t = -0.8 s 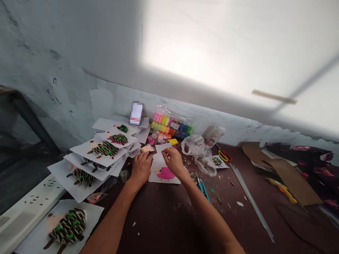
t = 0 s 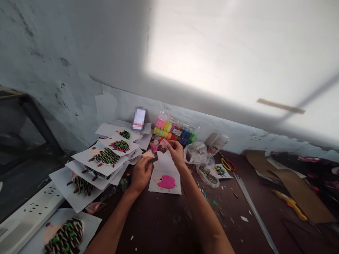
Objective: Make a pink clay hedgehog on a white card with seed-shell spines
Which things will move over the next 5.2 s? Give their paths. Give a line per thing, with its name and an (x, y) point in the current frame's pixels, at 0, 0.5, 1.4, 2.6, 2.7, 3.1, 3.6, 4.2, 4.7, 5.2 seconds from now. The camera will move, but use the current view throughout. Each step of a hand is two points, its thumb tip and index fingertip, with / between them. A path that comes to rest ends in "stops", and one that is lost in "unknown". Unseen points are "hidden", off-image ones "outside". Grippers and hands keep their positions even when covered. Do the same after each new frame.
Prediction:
small clear bag of brown clay: (163, 146) (158, 168) (158, 170) (155, 173) (156, 173) (155, 173) (148, 164) (149, 176) stops
left hand: (151, 162)/(154, 157) (164, 164)/(161, 164) (163, 169)/(161, 164) (162, 171)/(159, 169) (162, 172)/(159, 170) (161, 172)/(158, 170) (153, 162)/(151, 159) (156, 169)/(157, 170) (161, 170)/(156, 172) (161, 170)/(159, 173)
right hand: (167, 145)/(166, 143) (168, 162)/(165, 166) (167, 171)/(166, 169) (160, 172)/(159, 172) (159, 173)/(158, 173) (160, 172)/(159, 174) (166, 167)/(164, 169) (163, 170)/(161, 171) (159, 172)/(159, 168) (161, 172)/(160, 171)

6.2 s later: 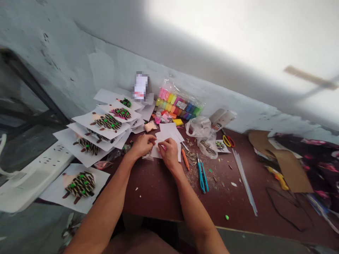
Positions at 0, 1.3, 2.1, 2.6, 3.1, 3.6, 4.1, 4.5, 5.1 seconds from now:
small clear bag of brown clay: (148, 153) (148, 153) (149, 153) (149, 152) (151, 135) (156, 137) (158, 139) (159, 141) (162, 144)
left hand: (150, 144)/(157, 140) (150, 143)/(156, 140) (150, 143)/(156, 141) (151, 142)/(156, 140) (149, 130)/(152, 126) (160, 141)/(159, 131) (164, 137)/(162, 136) (164, 138)/(162, 137) (165, 139)/(163, 140)
right hand: (159, 145)/(157, 144) (160, 146)/(155, 144) (160, 148)/(155, 147) (163, 147)/(155, 142) (173, 139)/(170, 144) (168, 140)/(165, 144) (170, 141)/(169, 142) (168, 143)/(167, 141) (167, 146)/(165, 145)

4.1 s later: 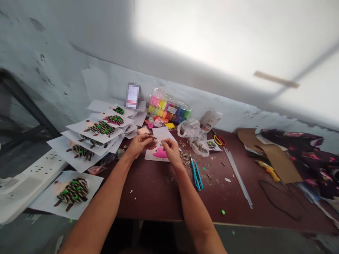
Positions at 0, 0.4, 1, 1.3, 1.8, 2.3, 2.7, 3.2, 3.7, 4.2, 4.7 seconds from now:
small clear bag of brown clay: (150, 141) (151, 142) (154, 145) (155, 147) (155, 145) (153, 145) (152, 145) (151, 145) (150, 143) stops
left hand: (156, 138)/(154, 138) (156, 138)/(154, 139) (156, 139)/(156, 142) (159, 141)/(156, 145) (158, 143)/(156, 141) stops
right hand: (162, 142)/(162, 143) (160, 143)/(159, 142) (159, 147)/(157, 145) (160, 144)/(158, 143) (159, 145)/(158, 144) (155, 145)/(155, 145) (156, 143)/(154, 145) (158, 146)/(156, 148) stops

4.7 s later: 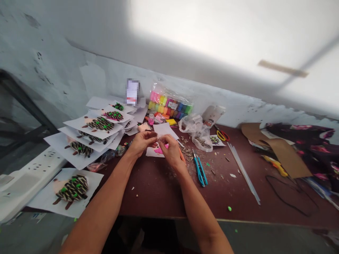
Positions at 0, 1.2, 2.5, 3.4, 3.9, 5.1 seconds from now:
small clear bag of brown clay: (151, 138) (148, 134) (141, 157) (142, 159) stops
left hand: (160, 139)/(156, 136) (153, 132)/(150, 130) (149, 150)/(146, 153) (150, 149)/(147, 154) (149, 150)/(147, 154) (148, 152)/(148, 153)
right hand: (160, 141)/(158, 144) (165, 141)/(163, 145) (167, 153)/(165, 155) (168, 154)/(165, 155) (167, 154)/(164, 155) (169, 159)/(163, 157)

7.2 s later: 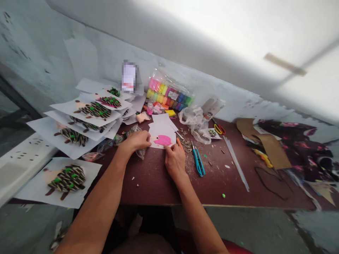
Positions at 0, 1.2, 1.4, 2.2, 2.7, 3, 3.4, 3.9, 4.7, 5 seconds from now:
small clear bag of brown clay: (140, 151) (140, 151) (140, 151) (141, 151) (147, 140) (151, 129) (152, 129) (154, 131) (156, 134) (156, 133)
left hand: (147, 144)/(147, 145) (147, 144)/(147, 145) (147, 144)/(147, 144) (147, 143)/(147, 144) (153, 130)/(150, 135) (159, 126)/(156, 126) (159, 126)/(155, 125) (161, 134)/(159, 129) (165, 136)/(159, 132) (164, 137)/(160, 132)
right hand: (169, 150)/(163, 147) (169, 151)/(163, 147) (174, 151)/(167, 145) (174, 151)/(172, 143) (171, 145)/(169, 140) (166, 135)/(164, 141) (163, 135)/(162, 136) (165, 133)/(163, 132) (162, 136)/(160, 139) (164, 137)/(162, 140)

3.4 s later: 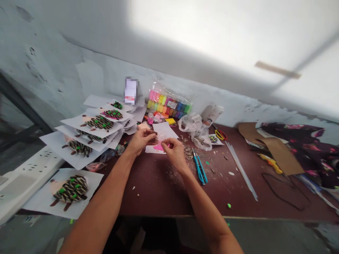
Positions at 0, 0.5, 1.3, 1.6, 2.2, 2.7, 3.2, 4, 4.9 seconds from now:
left hand: (158, 134)/(154, 134) (161, 143)/(158, 137) (164, 144)/(159, 141) (163, 145)/(159, 140) (164, 142)/(161, 140) (162, 143)/(158, 138) (163, 143)/(158, 139) (163, 144)/(160, 139) (166, 144)/(161, 142)

